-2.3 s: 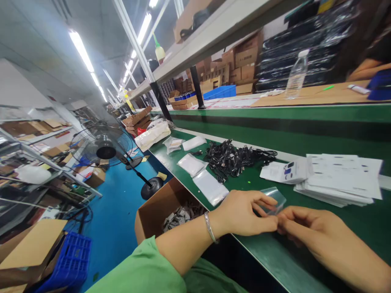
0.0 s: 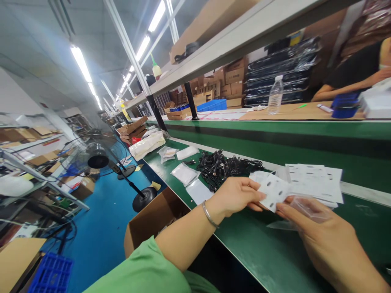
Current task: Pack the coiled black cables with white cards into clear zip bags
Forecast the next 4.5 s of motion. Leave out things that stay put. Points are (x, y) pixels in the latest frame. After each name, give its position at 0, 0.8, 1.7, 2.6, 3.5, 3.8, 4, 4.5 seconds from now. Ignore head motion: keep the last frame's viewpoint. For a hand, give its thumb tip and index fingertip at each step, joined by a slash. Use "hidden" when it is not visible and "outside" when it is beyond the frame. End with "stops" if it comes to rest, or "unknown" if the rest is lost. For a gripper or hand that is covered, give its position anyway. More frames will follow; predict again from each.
clear zip bag: (302, 215) (278, 226) (269, 219) (269, 220) (275, 221) (277, 219) stops
white printed card: (272, 192) (260, 206) (259, 203) (267, 217) (275, 221) (278, 219) stops
left hand: (277, 197)/(261, 193) (258, 196)/(254, 196) (263, 203)/(256, 204) (274, 215)/(243, 219) (232, 176)/(230, 172) (224, 177)/(224, 176) (223, 177)/(223, 177) (268, 204)/(258, 194)
right hand: (276, 200)/(281, 197) (268, 222)/(260, 212) (255, 215)/(254, 206) (255, 220)/(259, 206) (259, 217)/(263, 214) stops

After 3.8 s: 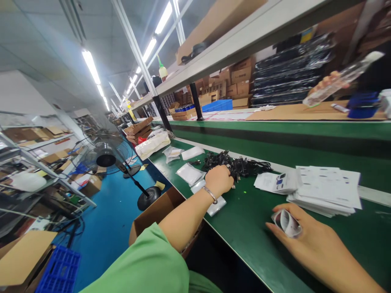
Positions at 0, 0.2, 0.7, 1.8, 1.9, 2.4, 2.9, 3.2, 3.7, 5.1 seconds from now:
clear zip bag: (287, 224) (288, 224) (290, 223) (292, 231) (293, 230) (295, 219) (293, 234) (288, 239) (274, 242) hidden
white printed card: (288, 224) (289, 224) (291, 225) (293, 235) (292, 233) (294, 235) (296, 237) (289, 241) (275, 244) hidden
coiled black cable: hidden hidden (273, 202) (287, 221) (290, 222) (294, 220) (286, 235) (281, 238) (270, 242) hidden
left hand: (230, 178)/(231, 177) (230, 178)/(229, 178) (278, 207)/(267, 196) (296, 235)/(291, 219) (296, 231)/(296, 214) (305, 237)/(301, 231) (291, 214)/(277, 214) (300, 227)/(276, 204) (302, 238)/(271, 222) (216, 204)/(211, 201)
right hand: (268, 220)/(273, 215) (269, 218)/(274, 215) (269, 220)/(275, 218) (272, 223)/(269, 217) (270, 220)/(268, 212) (282, 224)/(277, 200) (289, 205)/(290, 209) (288, 207)/(286, 214) (278, 219)/(281, 229) (265, 217)/(272, 231)

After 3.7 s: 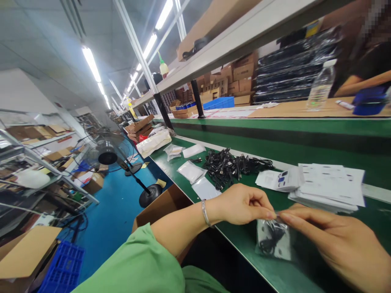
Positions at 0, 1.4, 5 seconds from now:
clear zip bag: (206, 189) (208, 191) (266, 202)
left hand: (303, 234)/(271, 218) (217, 201)/(212, 198) unknown
right hand: (279, 215)/(282, 226) (265, 214)/(272, 228) (249, 221)/(267, 230)

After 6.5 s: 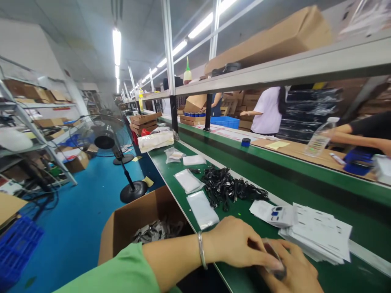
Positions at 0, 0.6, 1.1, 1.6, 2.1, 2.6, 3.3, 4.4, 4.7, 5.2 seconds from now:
clear zip bag: (275, 262) (289, 256) (286, 254) (283, 252) (285, 252) (284, 254) (294, 261) (278, 260) (278, 259) (274, 255)
white printed card: (272, 213) (278, 213) (280, 213) (279, 213) (275, 213) (275, 211) (273, 221) (269, 244) (277, 249) (273, 252)
left hand: (285, 271)/(267, 261) (294, 228)/(272, 207) (297, 230)/(274, 213) (285, 226)/(277, 214) (289, 214)/(275, 208) (295, 237)/(277, 208) (274, 232)/(258, 217) (269, 239)/(264, 240) (272, 238)/(268, 250) (274, 265)/(265, 272)

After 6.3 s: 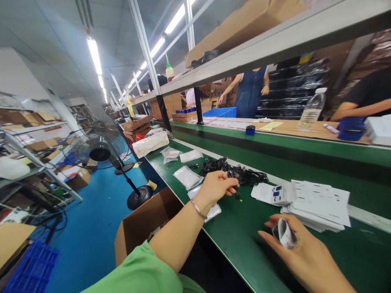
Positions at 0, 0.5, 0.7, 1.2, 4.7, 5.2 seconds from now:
clear zip bag: (284, 234) (284, 238) (284, 240) (293, 232) hidden hidden
white printed card: (285, 233) (284, 240) (283, 245) hidden hidden hidden
coiled black cable: (233, 187) (270, 218) (278, 230) (292, 231) hidden hidden
left hand: (239, 182)/(233, 187) (288, 228)/(274, 213) (287, 239)/(288, 226) (299, 247)/(298, 239) (196, 208)/(192, 202) (207, 213)/(211, 207)
right hand: (261, 225)/(269, 223) (259, 230)/(266, 224) (262, 232)/(261, 224) (279, 234)/(277, 225) unknown

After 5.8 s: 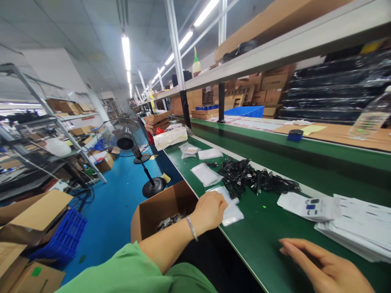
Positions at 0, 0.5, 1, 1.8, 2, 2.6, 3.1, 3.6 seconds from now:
clear zip bag: (223, 199) (226, 203) (226, 203) (262, 218) (277, 214) (332, 247) (324, 238) (326, 241)
left hand: (224, 204)/(224, 209) (240, 219)/(234, 210) (241, 217)/(234, 214) (255, 223)/(257, 227) (293, 246)/(299, 253) (330, 249)/(335, 252) (325, 235)/(333, 248) (322, 237)/(323, 238)
right hand: (283, 241)/(279, 247) (285, 243)/(279, 249) (285, 241)/(280, 248) (279, 237)/(271, 240) (296, 234)/(290, 247) (314, 233)/(313, 253) (321, 233)/(314, 243) (323, 234)/(322, 243)

